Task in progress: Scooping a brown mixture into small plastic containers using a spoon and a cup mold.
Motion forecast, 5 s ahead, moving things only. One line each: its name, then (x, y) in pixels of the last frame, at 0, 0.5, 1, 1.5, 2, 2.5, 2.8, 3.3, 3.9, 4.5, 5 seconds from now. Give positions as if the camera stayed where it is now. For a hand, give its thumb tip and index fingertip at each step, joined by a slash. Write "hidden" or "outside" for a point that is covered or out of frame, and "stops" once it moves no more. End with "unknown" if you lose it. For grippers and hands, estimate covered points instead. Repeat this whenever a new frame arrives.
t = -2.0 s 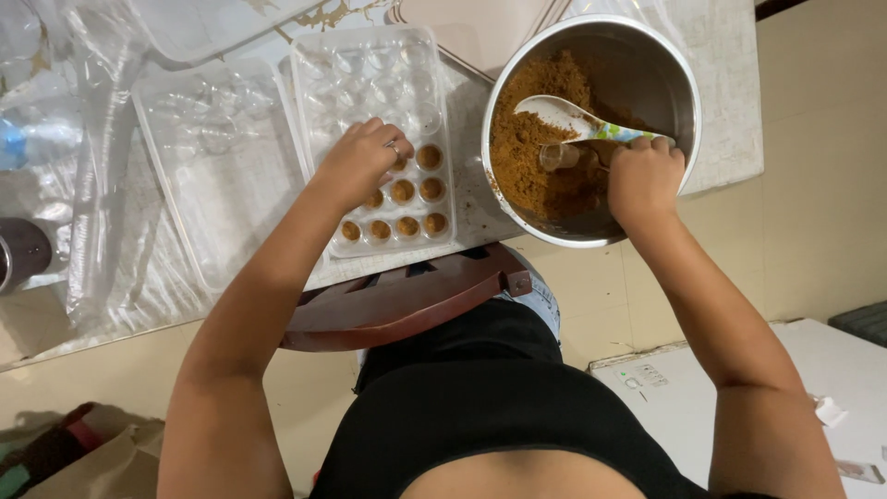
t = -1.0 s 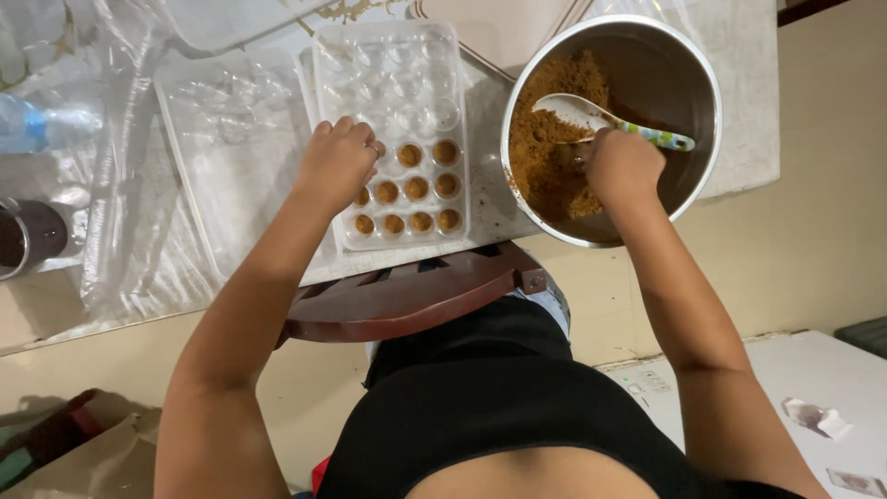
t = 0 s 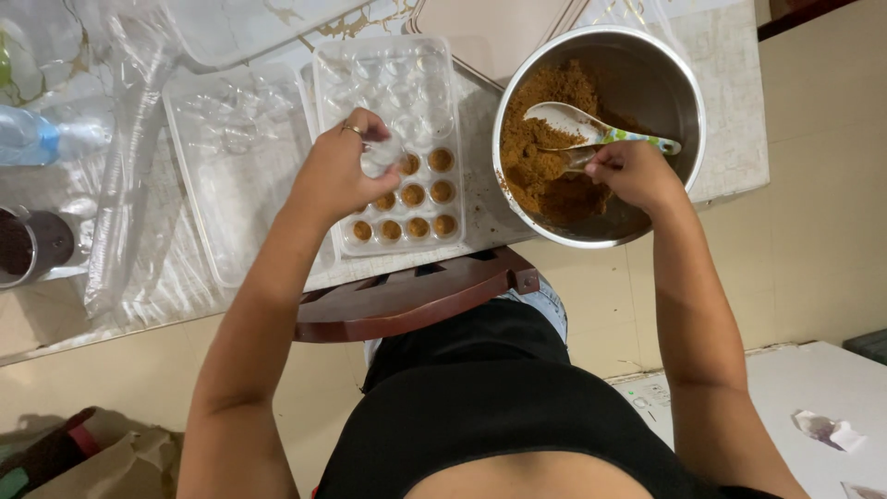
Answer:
small metal spoon: (571, 169) (577, 170) (570, 154) (569, 150) (566, 161) (565, 148) (594, 162) (588, 150) (561, 152) (558, 168) (573, 163)
small clear plastic container: (380, 154) (434, 155) (446, 153) (456, 148) (467, 142) (465, 147) (501, 149) (542, 154) (460, 138) (475, 138) (474, 138)
left hand: (397, 172)/(380, 134) (437, 178)/(421, 116) (451, 177)/(440, 117) (457, 172)/(451, 114) (467, 167)/(462, 111) (467, 172)/(464, 111) (507, 172)/(513, 116) (543, 179)/(539, 106) (465, 159)/(463, 111) (478, 160)/(482, 113) (476, 162)/(481, 112)
right hand: (590, 171)/(593, 170) (598, 170)/(604, 171) (584, 165)/(590, 165) (598, 173)/(603, 171) (596, 164)/(602, 162) (590, 169)/(597, 166) (625, 161)/(630, 160) (640, 165)/(645, 165) (580, 168)/(582, 167) (585, 175)/(590, 172) (606, 160)/(615, 157)

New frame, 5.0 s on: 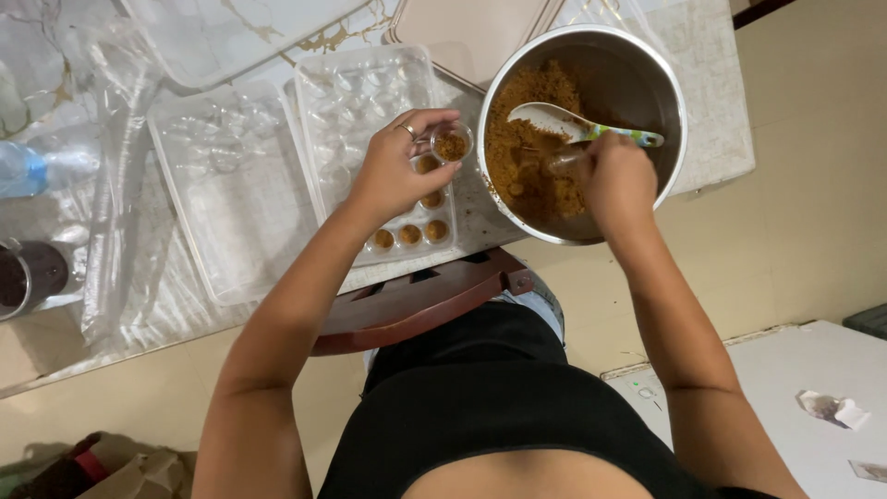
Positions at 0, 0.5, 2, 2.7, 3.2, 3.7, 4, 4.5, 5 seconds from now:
small metal spoon: (554, 161) (535, 166) (551, 182) stops
clear cup mold: (565, 162) (565, 162) hidden (545, 172) (568, 173) (529, 170) (508, 168) (554, 164) (538, 162)
small clear plastic container: (450, 143) (455, 148) (491, 157) (514, 177) (513, 179) (509, 177) (485, 169) (354, 169) (358, 177)
left hand: (455, 166)/(456, 117) (459, 168)/(465, 120) (495, 186)/(498, 128) (548, 200)/(545, 141) (526, 208)/(526, 152) (525, 196)/(527, 150) (506, 196)/(504, 151) (355, 191)/(356, 148) (344, 197)/(364, 165)
right hand: (586, 156)/(596, 152) (564, 173)/(568, 164) (577, 149)/(586, 142) (552, 166)/(561, 153) (590, 164)/(588, 153) (541, 171)/(551, 170) (527, 162)/(529, 151) (576, 151)/(592, 158) (562, 208)/(581, 182)

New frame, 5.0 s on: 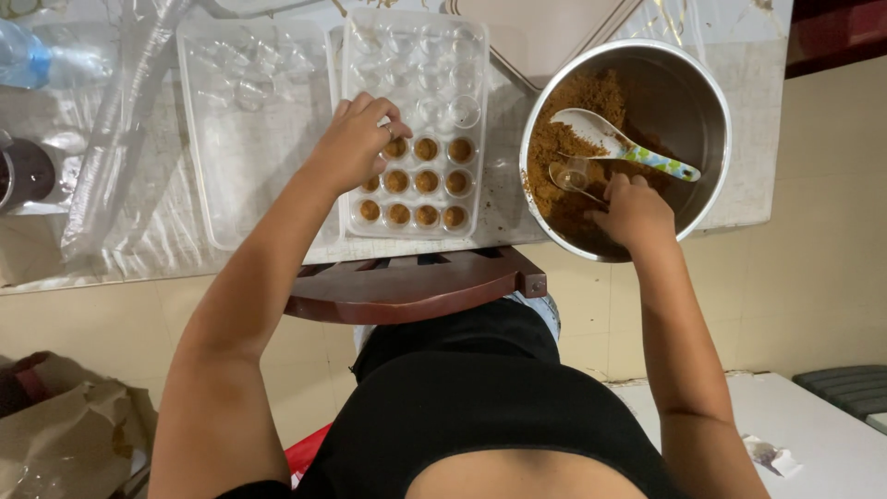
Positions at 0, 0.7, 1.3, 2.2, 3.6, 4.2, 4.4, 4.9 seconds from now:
small metal spoon: (578, 189) (578, 189) (580, 177) (679, 114) (676, 124) (664, 134) (705, 116) (603, 163)
small clear plastic container: (379, 147) (379, 147) (382, 145) (452, 166) (549, 123) (609, 126) (623, 123) (624, 115)
left hand: (379, 163)/(407, 135) (356, 151)/(374, 129) (372, 149)/(371, 144) (396, 138)/(408, 144) (504, 157)/(527, 103) (580, 157)/(610, 83) (583, 151)/(613, 79) (581, 146)/(598, 69)
right hand: (591, 218)/(614, 196) (620, 202)/(621, 195) (612, 189)/(611, 181) (689, 140)/(684, 120) (670, 130)/(674, 125) (644, 151)/(646, 145) (689, 154)/(690, 145) (580, 197)/(598, 156)

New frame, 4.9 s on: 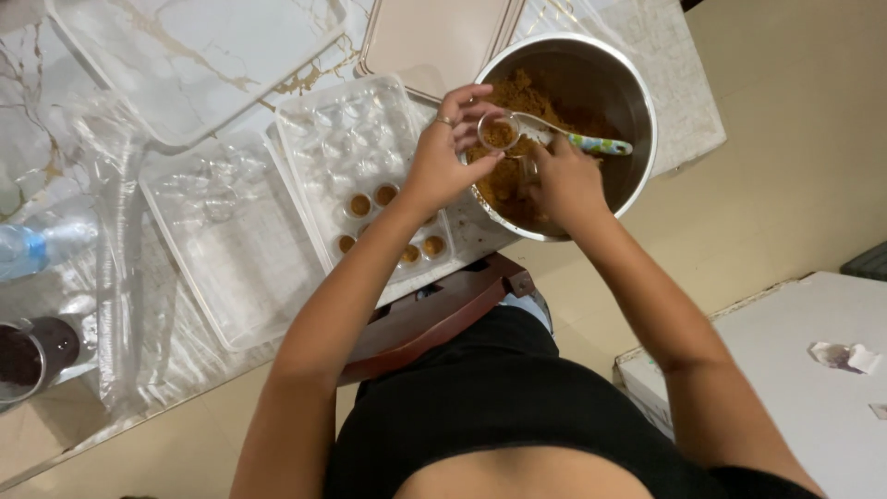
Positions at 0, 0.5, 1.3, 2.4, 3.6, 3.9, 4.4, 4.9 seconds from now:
small metal spoon: (524, 164) (532, 189) (532, 189) (532, 189) (512, 189) (516, 189) (515, 189) (558, 183)
clear cup mold: (527, 172) (562, 132) (535, 164) (524, 158) (501, 165) stops
small clear plastic container: (498, 132) (503, 146) (485, 173) (476, 173) (301, 220) (311, 217) (323, 216) (346, 219)
left hand: (501, 155)/(487, 87) (505, 165)/(501, 114) (531, 185)/(516, 144) (510, 195)/(501, 105) (320, 235)/(317, 195) (320, 235)/(333, 204) (320, 235)/(330, 199) (618, 275)/(639, 258)
right hand: (534, 192)/(535, 151) (585, 116)/(581, 115) (557, 140)/(564, 140) (558, 146)/(555, 143) (563, 188)/(561, 169) (563, 187)/(563, 174) (558, 183)/(563, 169) unknown

